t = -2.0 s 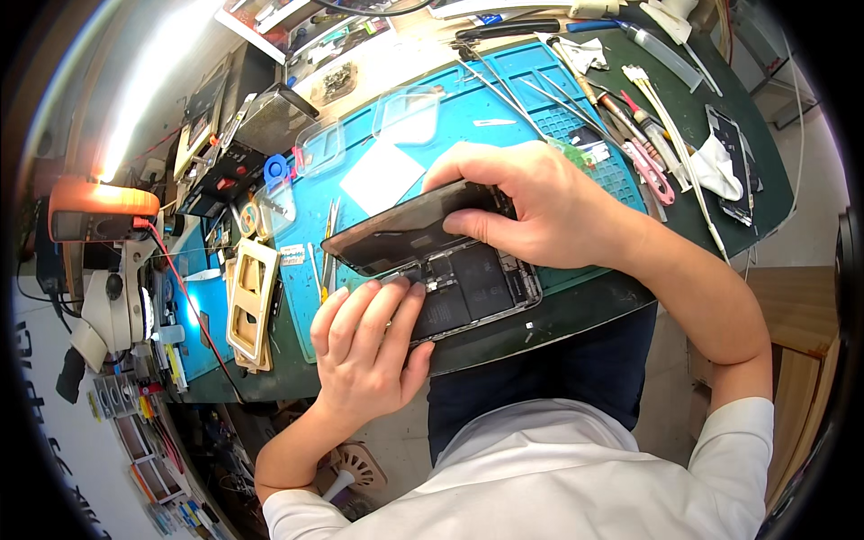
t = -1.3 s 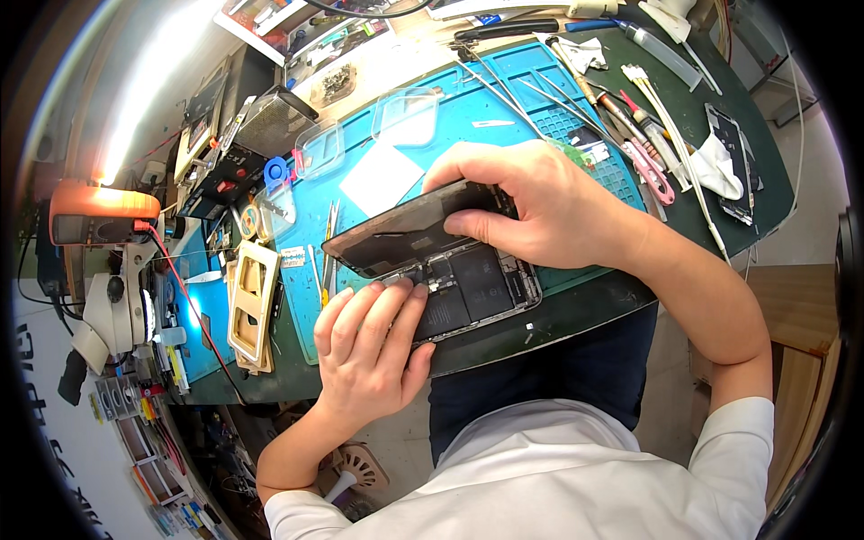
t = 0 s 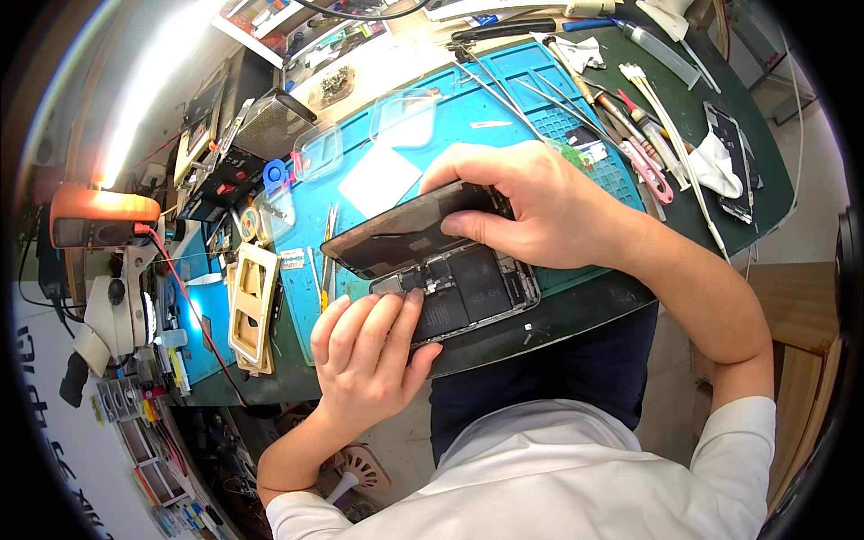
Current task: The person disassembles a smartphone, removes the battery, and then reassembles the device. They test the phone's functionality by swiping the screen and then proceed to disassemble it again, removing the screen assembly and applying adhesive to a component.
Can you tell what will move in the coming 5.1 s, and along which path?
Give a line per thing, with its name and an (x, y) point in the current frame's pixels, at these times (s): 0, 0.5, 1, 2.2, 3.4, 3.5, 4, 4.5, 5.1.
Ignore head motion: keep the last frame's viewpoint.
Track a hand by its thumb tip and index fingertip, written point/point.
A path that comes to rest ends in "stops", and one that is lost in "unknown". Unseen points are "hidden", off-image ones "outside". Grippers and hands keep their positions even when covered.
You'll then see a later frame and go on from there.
left hand: (432, 342)/(412, 298) (431, 343)/(412, 297) (426, 342)/(413, 298) (429, 342)/(411, 302) (435, 336)/(406, 275) (435, 337)/(406, 277) (416, 272)/(372, 197) (430, 291)/(387, 205) (426, 274)/(393, 198)

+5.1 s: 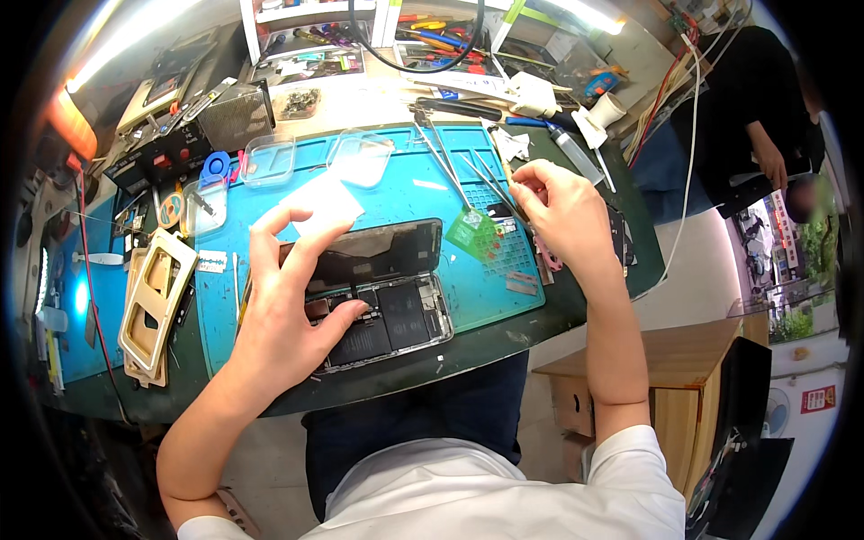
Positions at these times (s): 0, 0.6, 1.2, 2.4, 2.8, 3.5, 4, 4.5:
right hand: (519, 183)/(524, 179) (529, 233)/(530, 227) (407, 334)/(389, 320) stops

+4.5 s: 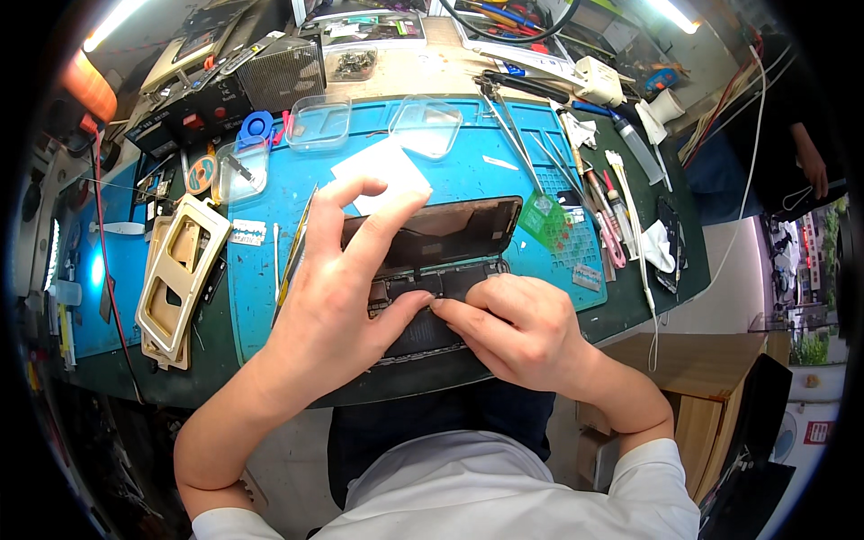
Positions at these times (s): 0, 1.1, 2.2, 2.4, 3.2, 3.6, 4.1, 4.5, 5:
black smartphone with loose display: (435, 263) (436, 262) (438, 263) (438, 265) (435, 288) (438, 293) (425, 286) stops
left hand: (410, 300)/(423, 200) (406, 300)/(423, 201) (388, 273)/(404, 196) (395, 277)/(407, 197) (372, 312)/(375, 244) (367, 329)/(382, 285) (356, 303)/(378, 274) (356, 305)/(381, 274) (356, 311)/(384, 280)
right hand: (465, 324)/(448, 307) (467, 332)/(445, 306) (515, 260)/(519, 211) (507, 237)/(510, 186) (514, 244)/(510, 229) (534, 295)/(534, 283) (432, 378)/(450, 347) (421, 378)/(436, 336) (434, 373)/(444, 342)

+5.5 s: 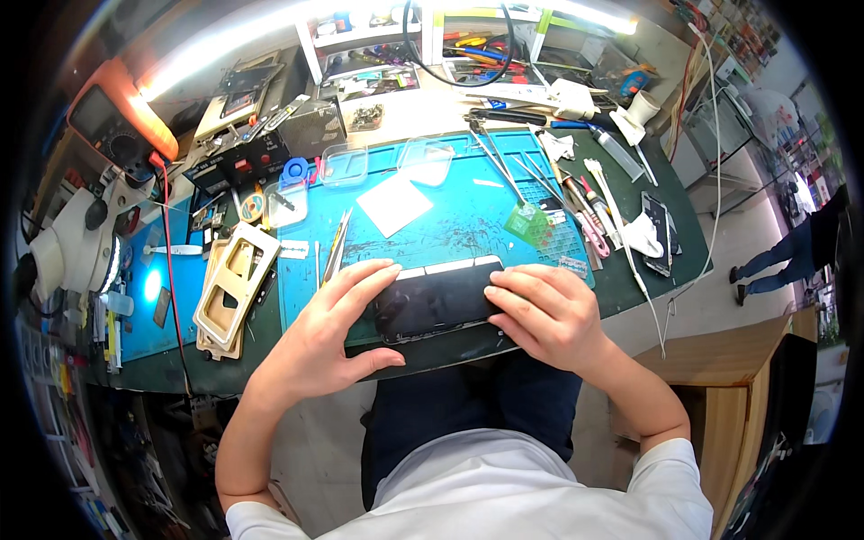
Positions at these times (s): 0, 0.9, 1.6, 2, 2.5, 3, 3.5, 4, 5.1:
left hand: (394, 354)/(399, 273) (394, 353)/(403, 256) (387, 346)/(409, 238) (379, 349)/(402, 240) (380, 351)/(400, 241) (380, 350)/(400, 247) stops
right hand: (499, 314)/(495, 293) (525, 302)/(527, 282) (550, 365)/(551, 346) (555, 327)/(556, 313) stops

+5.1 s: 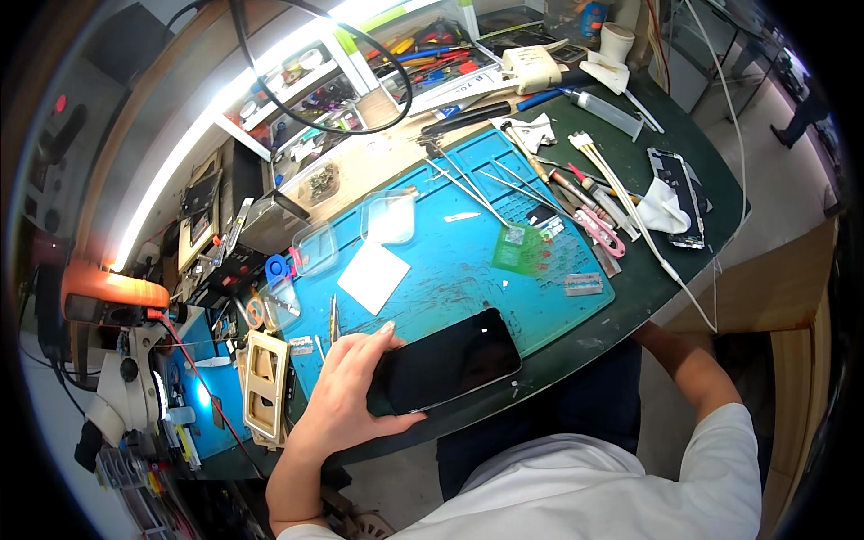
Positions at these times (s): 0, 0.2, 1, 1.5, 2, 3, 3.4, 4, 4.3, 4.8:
left hand: (414, 411)/(394, 323) (416, 412)/(396, 324) (422, 409)/(403, 319) (422, 410)/(401, 320) (425, 427)/(398, 320) (333, 371)/(336, 332) (196, 456)/(183, 455) (159, 375)/(150, 376) (169, 358)/(156, 359) (138, 356)/(125, 372)

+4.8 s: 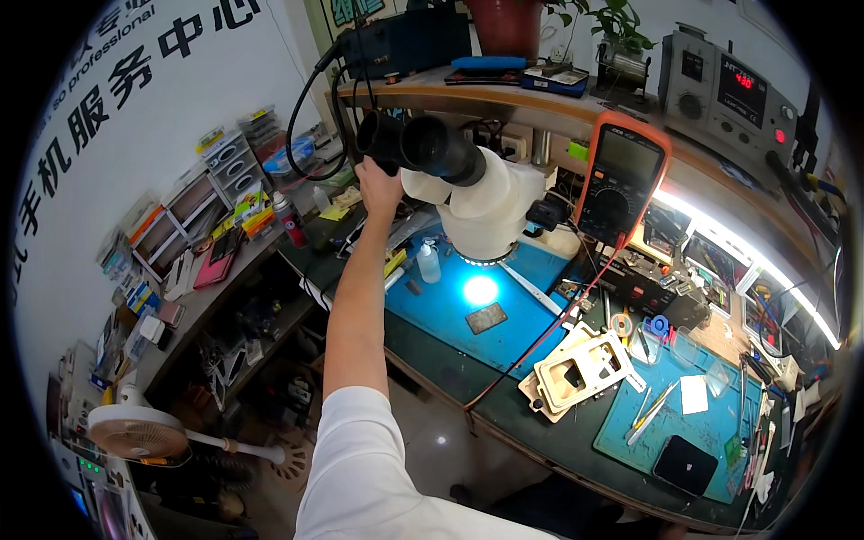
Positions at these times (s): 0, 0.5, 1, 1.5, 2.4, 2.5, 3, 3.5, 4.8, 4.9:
phone screen assembly with flex cable: hidden (352, 220) (556, 474) (586, 509) (580, 492) (581, 490) (578, 487) stops
left hand: (400, 167)/(367, 154) (338, 224)/(345, 223) (531, 494)/(544, 470) (556, 529)/(571, 500) (545, 514)/(557, 481) (546, 512)/(557, 480) (542, 509)/(554, 476) (552, 519)/(556, 484) (536, 508)/(550, 483) (535, 509)/(549, 483)
right hand: (666, 516)/(678, 507) (662, 510)/(673, 500) (592, 532)/(595, 508) (598, 536)/(599, 509) (594, 529)/(590, 504) (593, 530)/(590, 505) (592, 526)/(587, 503) (592, 518)/(584, 499) outside/(590, 512) outside/(591, 512)

